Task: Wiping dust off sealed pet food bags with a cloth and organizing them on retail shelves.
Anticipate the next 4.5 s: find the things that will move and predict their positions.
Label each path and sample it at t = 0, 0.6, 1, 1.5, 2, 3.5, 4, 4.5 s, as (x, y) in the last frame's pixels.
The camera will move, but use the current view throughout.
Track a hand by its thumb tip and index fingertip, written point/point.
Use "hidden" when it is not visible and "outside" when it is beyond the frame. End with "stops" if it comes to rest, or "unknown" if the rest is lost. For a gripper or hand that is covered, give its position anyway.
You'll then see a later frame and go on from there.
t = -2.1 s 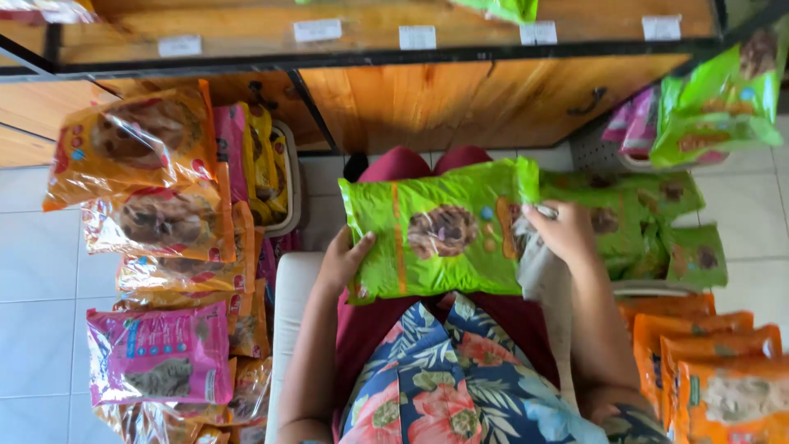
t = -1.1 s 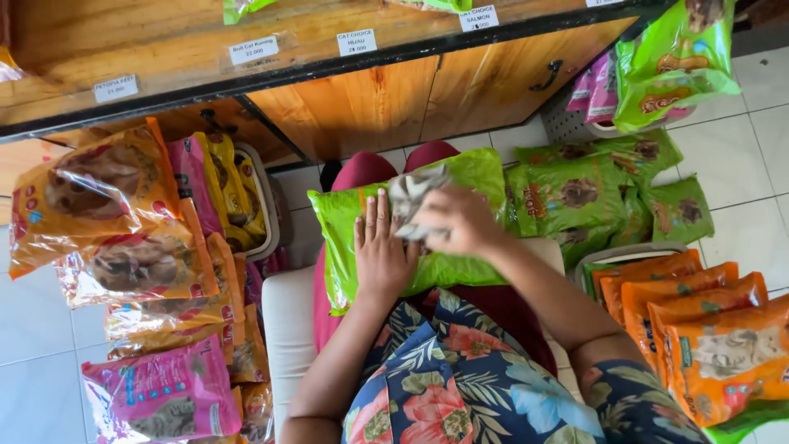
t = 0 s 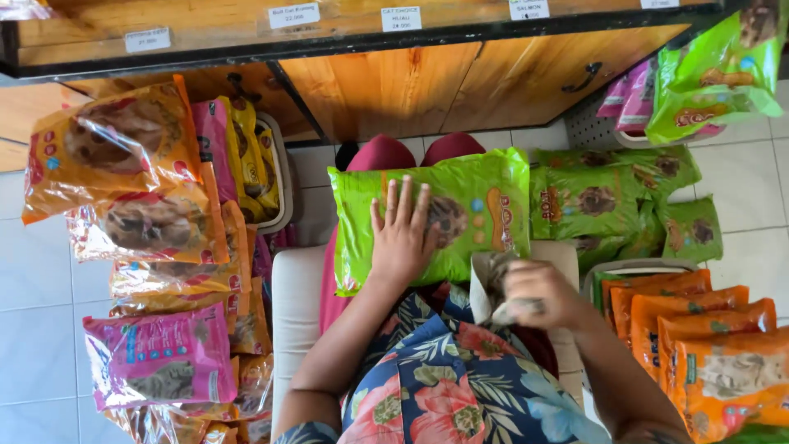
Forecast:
green dog food bag with clear back: (434, 220) (419, 216) (423, 222) (441, 220) (466, 218) outside stops
green dog food bag with clear back: (589, 201) (589, 201) (589, 201) (589, 201) (589, 201) (589, 201) (589, 194) (572, 186)
light gray cloth: (493, 286) (413, 201) (369, 192) (358, 278) (334, 256) (381, 196) (389, 175) (380, 183)
left hand: (438, 229)/(424, 185) (424, 214)/(414, 200) (391, 221)/(380, 210) (348, 278)/(362, 271) (302, 250)/(323, 234) (359, 189)/(368, 171) (357, 165)/(374, 169) (352, 162)/(369, 152)
right hand: (503, 309)/(503, 296) (451, 182)/(453, 149) (447, 190)/(443, 161) (428, 200)/(410, 164) (475, 206)/(464, 185) (550, 171)/(553, 157) (590, 192)/(587, 195) (566, 199)/(562, 196)

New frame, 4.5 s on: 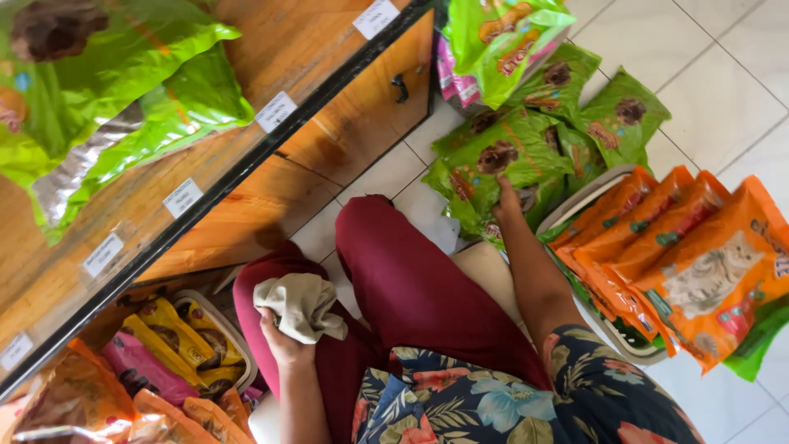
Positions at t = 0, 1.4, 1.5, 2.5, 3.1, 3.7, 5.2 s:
green dog food bag with clear back: (498, 160) (308, 373) (311, 370) (322, 359) (320, 356) (291, 394) (311, 375)
light gray cloth: (300, 306) (333, 433) (267, 432) (279, 433) (256, 436) (362, 384) (437, 334)
left hand: (259, 312)/(276, 283) (251, 385)/(266, 349) (246, 390)/(260, 355) (263, 417)/(276, 368) (237, 432)/(238, 385) (395, 430)/(365, 379) (411, 366)/(348, 317)
right hand: (500, 173)/(497, 171) (352, 394)/(314, 399) (353, 397)/(316, 401) (360, 288)/(352, 292) (377, 272)/(368, 249) (381, 401)/(360, 356) (443, 340)/(428, 322)

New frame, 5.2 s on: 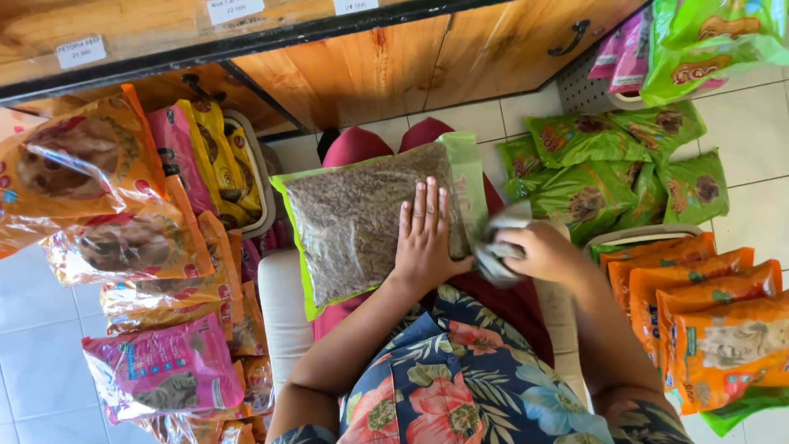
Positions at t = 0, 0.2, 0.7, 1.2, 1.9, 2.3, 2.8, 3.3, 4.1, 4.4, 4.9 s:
green dog food bag with clear back: (380, 220) (386, 214) (384, 215) (383, 219) (403, 206) (427, 193) (408, 190) (418, 181) (396, 191) (406, 196) (405, 178)
light gray cloth: (501, 247) (522, 192) (553, 273) (515, 276) (405, 202) (278, 180) (259, 147) (365, 300) (325, 233) (390, 158) (413, 145)
left hand: (469, 259)/(439, 187) (465, 241)/(442, 184) (451, 229)/(438, 183) (469, 266)/(454, 194) (414, 217)/(407, 182) (293, 182)/(280, 166) (275, 144)/(259, 134) (359, 292)/(360, 272) (322, 256)/(322, 226) (376, 232)/(377, 188) (378, 211)/(356, 174)
right hand: (505, 254)/(497, 234) (508, 180)/(506, 153) (528, 260)/(521, 236) (501, 252)/(494, 234) (484, 161)/(487, 154) (510, 140)/(513, 130) (397, 174)/(394, 134) (370, 161)/(362, 133) (361, 248)/(363, 193) (397, 184)/(395, 163) (425, 169)/(441, 159)

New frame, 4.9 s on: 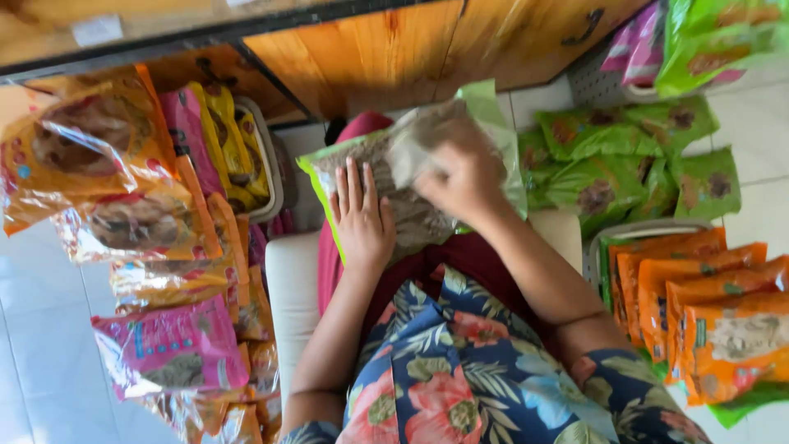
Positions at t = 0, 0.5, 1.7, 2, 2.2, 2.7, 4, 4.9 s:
green dog food bag with clear back: (413, 175) (409, 174) (423, 195) (419, 179) (419, 178) (417, 187) (428, 190) (435, 180)
light gray cloth: (422, 142) (421, 214) (543, 123) (509, 73) (433, 152) (456, 121) (529, 162) (557, 182)
left hand: (385, 208)/(364, 170) (378, 206)/(363, 171) (387, 203)/(373, 166) (386, 201)/(370, 165) (385, 203)/(370, 167) (385, 202)/(370, 166) (358, 188)/(348, 170) (348, 216)/(327, 171)
right hand: (433, 166)/(449, 156) (435, 229)/(435, 204) (507, 142)/(521, 131) (490, 103)/(509, 101) (448, 154)/(462, 142) (458, 135)/(462, 121) (513, 118)/(512, 112) (552, 162)/(537, 131)

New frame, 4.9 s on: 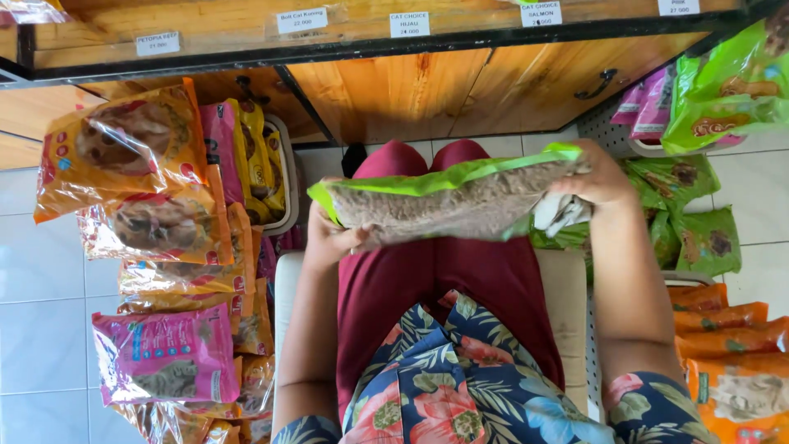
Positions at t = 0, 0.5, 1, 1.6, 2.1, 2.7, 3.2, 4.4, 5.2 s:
green dog food bag with clear back: (446, 200) (457, 214) (458, 218) (447, 221) (447, 232) (448, 221) stops
light gray cloth: (561, 212) (638, 226) (515, 150) (479, 134) (403, 160) (372, 140) (383, 177) (515, 203) (537, 185)
left hand: (363, 225)/(347, 182) (348, 258)/(369, 259) (444, 226)/(433, 194) (435, 225)/(423, 190) (447, 201)/(419, 158) (377, 159)/(365, 142) (404, 214)/(393, 206) (441, 225)/(433, 186) (382, 187)/(364, 162)
right hand: (558, 194)/(545, 164) (627, 223)/(643, 195) (511, 167)/(516, 156) (488, 150)/(497, 147) (439, 199)/(428, 165) (459, 163)/(456, 143) (455, 165)/(450, 149) (518, 218)/(516, 202) (522, 181)/(510, 180)

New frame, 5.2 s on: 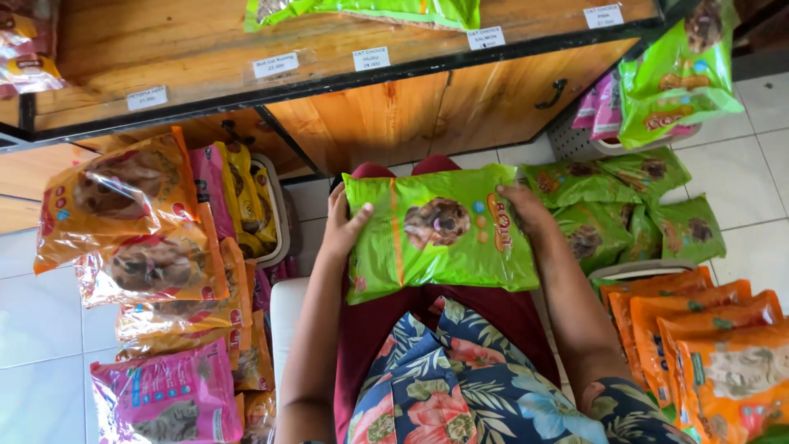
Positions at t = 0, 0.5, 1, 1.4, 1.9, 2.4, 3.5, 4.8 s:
green dog food bag with clear back: (439, 231) (439, 209) (407, 223) (407, 227) (406, 219) (420, 221) outside outside
light gray cloth: (518, 187) (548, 160) (583, 181) (481, 193) (456, 159) (535, 221) (535, 236) (564, 202)
left hand: (367, 205)/(349, 185) (354, 235)/(331, 218) (349, 276)/(373, 261) (460, 229)/(452, 190) (463, 219)/(450, 181) (420, 284)/(435, 276) outside (398, 170)/(392, 141)
right hand: (502, 185)/(493, 186) (557, 194)/(563, 148) (584, 192)/(599, 160) (475, 210)/(480, 195) (465, 187)/(469, 173) (537, 233)/(539, 227) (531, 241)/(539, 232) (601, 176)/(583, 176)

